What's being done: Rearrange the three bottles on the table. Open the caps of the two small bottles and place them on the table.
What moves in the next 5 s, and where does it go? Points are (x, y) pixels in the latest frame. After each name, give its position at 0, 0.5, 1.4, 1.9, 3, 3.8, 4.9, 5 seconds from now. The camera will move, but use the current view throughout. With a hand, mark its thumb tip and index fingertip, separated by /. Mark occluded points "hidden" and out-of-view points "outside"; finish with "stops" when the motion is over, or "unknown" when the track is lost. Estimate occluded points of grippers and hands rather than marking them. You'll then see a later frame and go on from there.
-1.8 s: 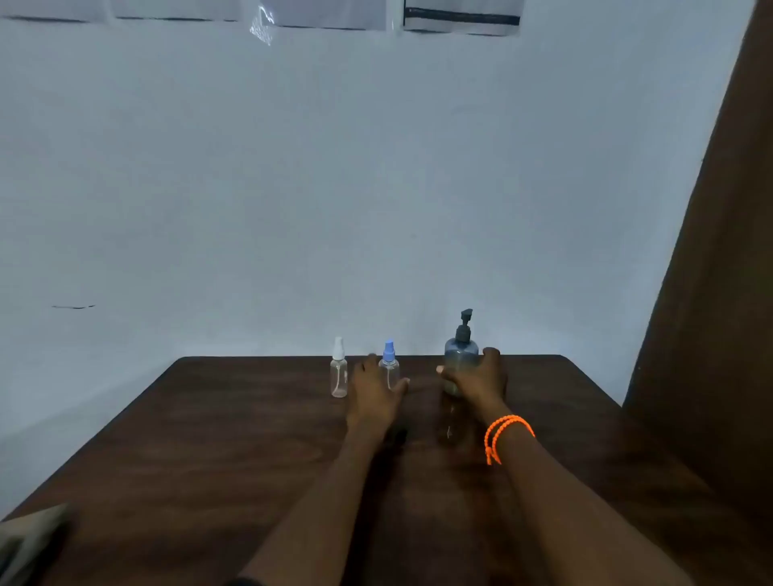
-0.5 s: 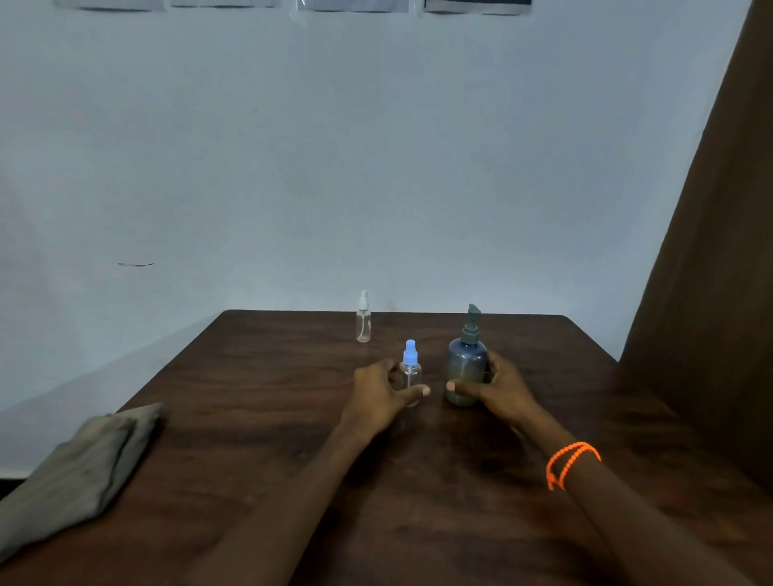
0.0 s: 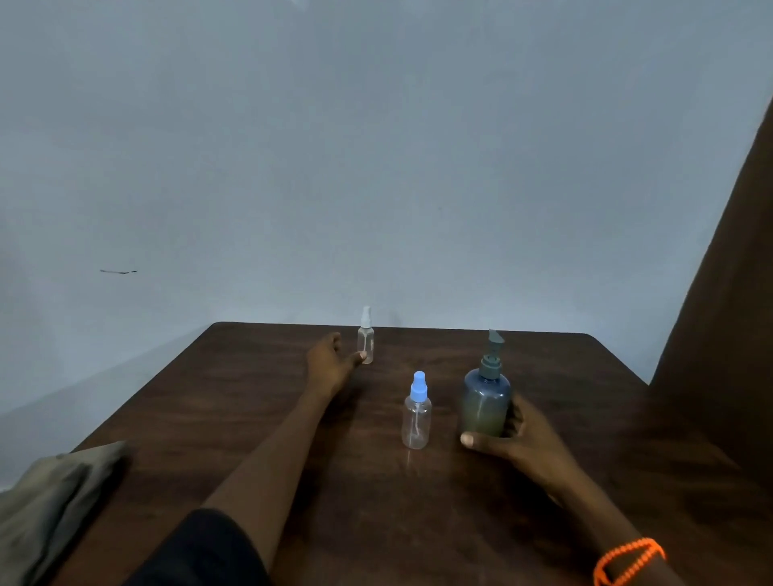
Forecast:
large blue-grey pump bottle: (486, 399) (487, 398) (489, 419) stops
slim small clear bottle: (366, 344) (361, 360) (347, 413) (347, 413) (347, 413) (353, 406) stops
blue spray cap with tube: (419, 387) (419, 387) (415, 383) (428, 358) (526, 463) stops
white spray cap with tube: (366, 317) (362, 334) (347, 367) (347, 367) (347, 367) (357, 366) (488, 488) (488, 488)
left hand: (367, 358)/(338, 341) (380, 379)/(363, 365) (412, 424)/(408, 414) (431, 417)/(413, 396) (346, 371)/(320, 352) (351, 416)/(355, 399) (440, 420)/(405, 360) (454, 428)/(413, 364)
right hand: (464, 447)/(479, 394) (467, 444)/(479, 398) (394, 394)/(407, 383) (427, 370)/(423, 356) (413, 350)/(425, 348) (363, 372)/(349, 350) (499, 321)/(520, 329) (464, 327)/(493, 326)

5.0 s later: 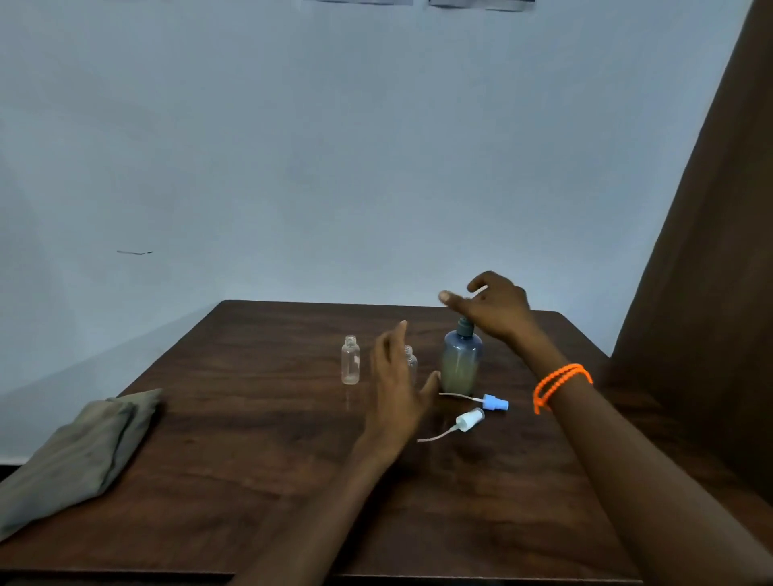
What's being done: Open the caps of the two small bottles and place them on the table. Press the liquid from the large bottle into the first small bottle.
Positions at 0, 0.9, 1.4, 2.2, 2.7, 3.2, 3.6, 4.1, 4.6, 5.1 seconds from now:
wider small clear bottle: (409, 367) (430, 328) (440, 326) (445, 322) (442, 327) stops
left hand: (435, 373)/(403, 323) (441, 339)/(436, 309) (455, 335)/(445, 311) (485, 351)/(449, 307) (478, 357)/(445, 319) (478, 359)/(447, 321) (478, 359)/(446, 322) stops
right hand: (443, 292)/(467, 294) (463, 320)/(455, 307) (464, 278)/(459, 282) (450, 305)/(445, 313) (450, 303)/(447, 312) (447, 305)/(446, 313) (449, 303)/(447, 312) (448, 302)/(446, 315) (448, 305)/(446, 318) (450, 299)/(448, 311)

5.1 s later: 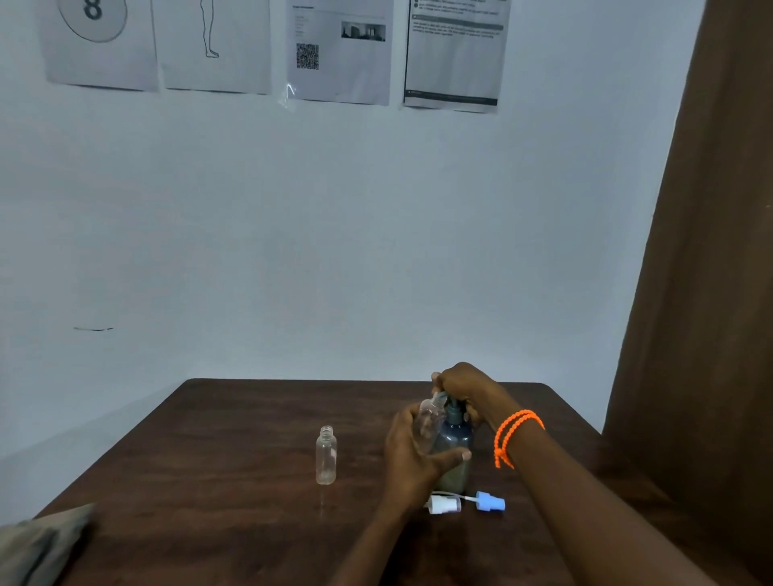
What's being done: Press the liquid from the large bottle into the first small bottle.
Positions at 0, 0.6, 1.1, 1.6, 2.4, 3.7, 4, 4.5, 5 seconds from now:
left hand: (469, 455)/(435, 413) (467, 456)/(425, 417) (466, 459)/(424, 421) (448, 429)/(421, 423) (381, 397)/(416, 425) (380, 396)/(420, 421) stops

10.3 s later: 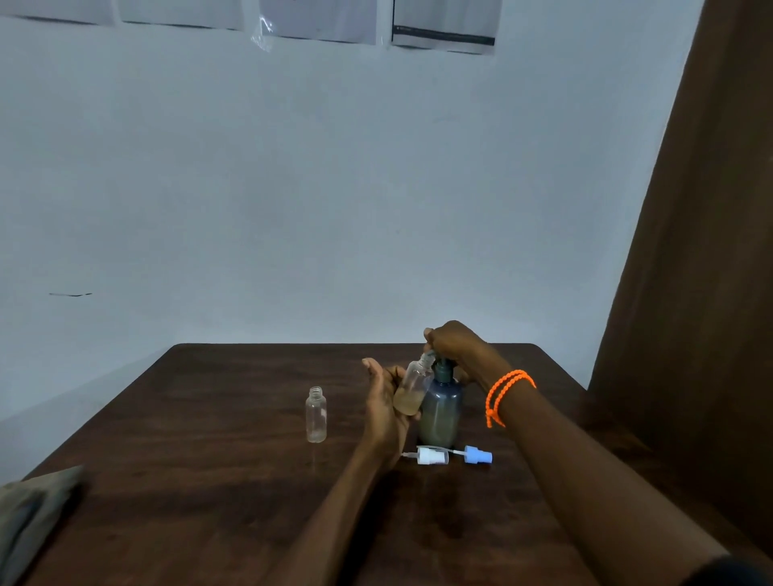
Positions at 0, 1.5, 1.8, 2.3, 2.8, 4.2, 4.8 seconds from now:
left hand: (372, 356)/(412, 378) (400, 389)/(410, 379) (399, 369)/(401, 368) stops

